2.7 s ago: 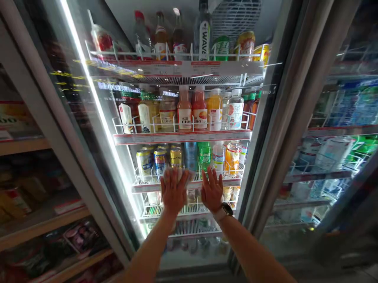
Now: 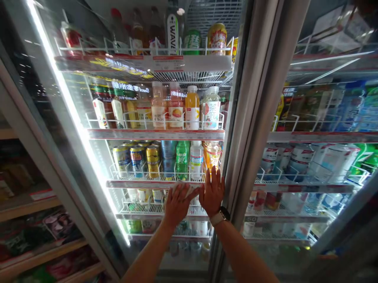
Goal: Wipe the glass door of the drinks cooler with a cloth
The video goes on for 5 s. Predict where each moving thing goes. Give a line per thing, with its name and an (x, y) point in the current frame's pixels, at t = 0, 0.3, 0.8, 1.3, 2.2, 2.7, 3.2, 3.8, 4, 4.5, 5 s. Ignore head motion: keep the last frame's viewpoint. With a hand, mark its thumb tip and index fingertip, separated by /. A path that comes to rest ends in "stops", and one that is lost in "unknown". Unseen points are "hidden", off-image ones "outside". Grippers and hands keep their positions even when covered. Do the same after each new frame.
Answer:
white cloth: (180, 193) (186, 159) (185, 205) (166, 151) (100, 149) (111, 198) (68, 165) (91, 200) (95, 182) (106, 181) (132, 207)
left hand: (190, 197)/(197, 190) (195, 169)/(199, 155) (191, 209)/(198, 201) (176, 160)/(175, 144) (116, 156)/(106, 140) (121, 205)/(120, 195) (83, 165)/(68, 150) (104, 203)/(93, 192) (113, 188)/(98, 174) (87, 195)/(72, 176) (107, 191)/(93, 173)
right hand: (203, 184)/(208, 171) (203, 184)/(208, 171) (204, 184)/(207, 172) (203, 185)/(207, 173) (136, 177)/(124, 160) (127, 188)/(120, 175) (131, 189)/(128, 175) (126, 191)/(121, 177) (111, 198)/(102, 183) (100, 193)/(99, 175) (128, 213)/(113, 208)

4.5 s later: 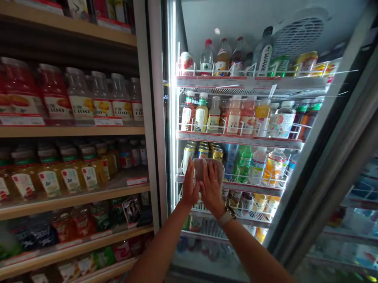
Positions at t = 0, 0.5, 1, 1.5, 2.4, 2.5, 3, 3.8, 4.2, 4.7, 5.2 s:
white cloth: (209, 171) (211, 197) (225, 159) (239, 183) (274, 171) (285, 156) (277, 190) (344, 198) (366, 186) outside outside
glass cooler door: (229, 149) (229, 149) (229, 149) (229, 149) (229, 149) (229, 149) (229, 149) (229, 149) (229, 149) (230, 149) (255, 172)
left hand: (198, 180)/(190, 163) (198, 179)/(190, 163) (197, 179)/(190, 164) (199, 177)/(193, 163) (249, 180)/(250, 167) (248, 180)/(250, 167) (248, 179)/(250, 167) (294, 184)/(297, 166) (338, 170)/(324, 162) (326, 170)/(321, 164) outside
right hand: (200, 180)/(206, 165) (207, 202)/(195, 196) (215, 167)/(209, 155) (239, 189)/(225, 185) (280, 178)/(267, 175) (287, 165)/(275, 158) (280, 200)/(268, 190) (340, 210)/(353, 204) (362, 197)/outside outside outside

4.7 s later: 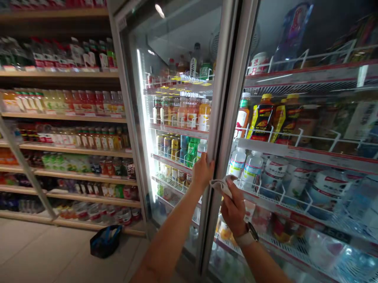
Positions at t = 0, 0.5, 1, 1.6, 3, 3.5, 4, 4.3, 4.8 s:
white cloth: (223, 186) (201, 182) (48, 278) outside (109, 180) (104, 154) (104, 156) (104, 152) (110, 150)
glass cooler door: (171, 140) (163, 153) (98, 157) (55, 151) (52, 143) (55, 146) (53, 145) (49, 146) (41, 143)
left hand: (212, 162)/(209, 156) (183, 184)/(172, 189) (51, 230)/(20, 222) outside (95, 171)/(86, 159) (93, 172)/(85, 160) (85, 169)/(85, 158) stops
right hand: (225, 198)/(221, 192) (205, 195)/(203, 185) (82, 282)/outside (26, 248)/outside (109, 181)/(96, 183) (96, 162)/(90, 154) (101, 160)/(87, 158) (99, 159)/(91, 152) (107, 158)/(105, 148)

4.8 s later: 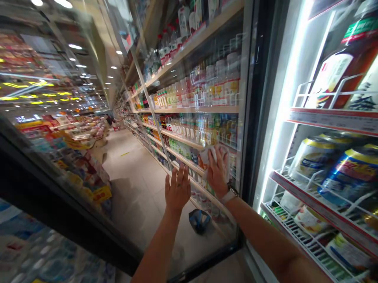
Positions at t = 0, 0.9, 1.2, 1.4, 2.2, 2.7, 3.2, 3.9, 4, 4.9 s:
white cloth: (213, 156) (231, 162) (236, 192) (236, 189) (222, 176) (221, 199) (214, 170) (211, 173) (212, 190) (211, 203)
glass cooler door: (159, 134) (161, 130) (161, 129) (159, 130) (155, 135) (150, 138) (150, 135) (148, 134) (148, 135) (154, 140)
left hand: (188, 180)/(187, 169) (214, 179)/(218, 166) (214, 181)/(218, 168) (215, 182)/(219, 169) (209, 184)/(214, 169) (197, 184)/(196, 170) (194, 182)/(194, 169) stops
right hand: (210, 166)/(207, 152) (222, 172)/(228, 159) (229, 195)/(239, 186) (229, 193)/(240, 184) (217, 185)/(223, 172) (212, 205)/(220, 195) (203, 180)/(207, 167) (199, 180)/(197, 167) (203, 199)/(197, 188) (207, 208)/(198, 200)

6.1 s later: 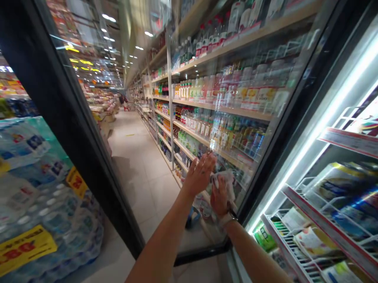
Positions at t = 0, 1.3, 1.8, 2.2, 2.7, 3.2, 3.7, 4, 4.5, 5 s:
white cloth: (223, 184) (225, 168) (216, 168) (202, 181) (209, 152) (203, 166) (179, 194) (178, 152) (175, 186) (178, 166)
left hand: (209, 172)/(215, 160) (208, 169)/(213, 157) (187, 169)/(187, 156) (189, 174)/(186, 157) (188, 173)/(186, 158) (183, 180)/(182, 162) (157, 178)/(145, 161) (156, 179)/(145, 161) unknown
right hand: (214, 190)/(212, 181) (214, 173)/(214, 160) (209, 175)/(208, 160) (195, 185)/(186, 176) (199, 159)/(194, 145) (197, 173)/(188, 160) (180, 199)/(163, 197) (174, 162)/(162, 146) (172, 197)/(154, 196) (175, 175)/(162, 168)

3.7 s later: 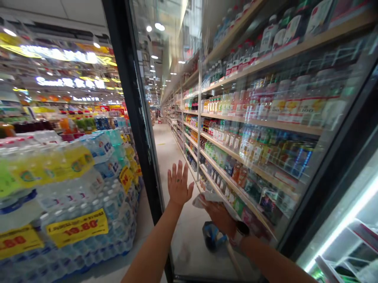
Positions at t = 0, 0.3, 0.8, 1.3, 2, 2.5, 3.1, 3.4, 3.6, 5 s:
white cloth: (211, 202) (213, 161) (208, 194) (212, 174) (237, 169) (244, 211) (244, 204) (248, 177) (255, 180) (265, 197)
glass cooler door: (224, 141) (225, 142) (224, 142) (223, 142) (219, 139) (217, 136) (221, 137) (222, 137) (224, 137) (218, 136)
right hand: (212, 207)/(196, 201) (210, 170)/(201, 155) (204, 204)/(189, 199) (209, 183)/(198, 174) (227, 175)/(218, 164) (234, 212)/(224, 208) (238, 207)/(228, 197) (244, 185)/(233, 175) (248, 188)/(239, 175) (253, 201)/(257, 189)

